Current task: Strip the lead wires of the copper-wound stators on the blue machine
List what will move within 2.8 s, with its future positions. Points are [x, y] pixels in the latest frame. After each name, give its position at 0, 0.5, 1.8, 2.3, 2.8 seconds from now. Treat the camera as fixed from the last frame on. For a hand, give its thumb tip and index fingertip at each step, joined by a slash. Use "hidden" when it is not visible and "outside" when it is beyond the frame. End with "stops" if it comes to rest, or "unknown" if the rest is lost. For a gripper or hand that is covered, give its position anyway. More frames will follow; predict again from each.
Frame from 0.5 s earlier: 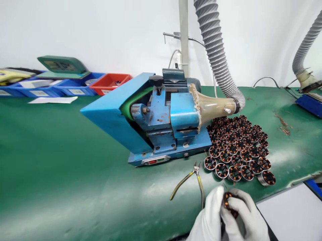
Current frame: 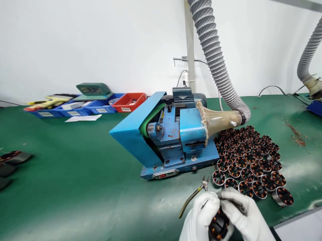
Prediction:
copper-wound stator: [219, 224] [212, 214] [198, 156] [204, 195] [211, 203]
left hand: [221, 226]/[219, 204] [217, 220]/[212, 193] [200, 161]/[196, 155] [204, 181]/[206, 182] [214, 203]/[204, 183]
right hand: [221, 199]/[216, 202] [215, 190]/[213, 187] [191, 162]/[194, 155] [223, 179]/[220, 180] [232, 171]/[227, 175]

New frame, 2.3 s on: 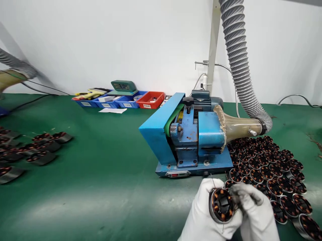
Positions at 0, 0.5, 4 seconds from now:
copper-wound stator: [221, 205] [230, 215] [214, 212]
left hand: [223, 190]/[224, 191] [233, 216]/[222, 191] [228, 220]/[217, 188]
right hand: [243, 191]/[239, 191] [256, 185]/[249, 189] [247, 175]/[243, 185]

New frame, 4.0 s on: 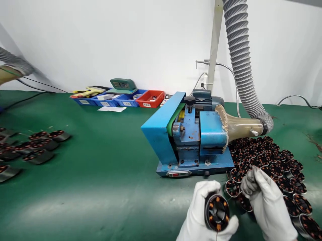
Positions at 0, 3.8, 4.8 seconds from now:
copper-wound stator: [217, 212] [229, 219] [217, 175]
left hand: [231, 221]/[220, 189] [231, 220]/[227, 195] [219, 173]/[212, 163]
right hand: [249, 176]/[246, 185] [264, 179]/[255, 178] [209, 178]/[212, 165]

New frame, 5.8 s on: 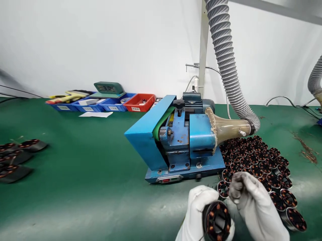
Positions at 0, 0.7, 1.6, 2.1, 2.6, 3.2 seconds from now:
copper-wound stator: [217, 220] [208, 179] [207, 163] [207, 206] [210, 211] [204, 175]
left hand: [223, 222]/[218, 196] [213, 182]/[200, 171] [208, 159]/[203, 157] [213, 217]/[205, 190] [212, 221]/[209, 190] [209, 177]/[196, 165]
right hand: [239, 182]/[232, 184] [201, 188]/[206, 170] [201, 161]/[205, 157] [209, 202]/[210, 195] [213, 192]/[215, 187] [198, 184]/[206, 166]

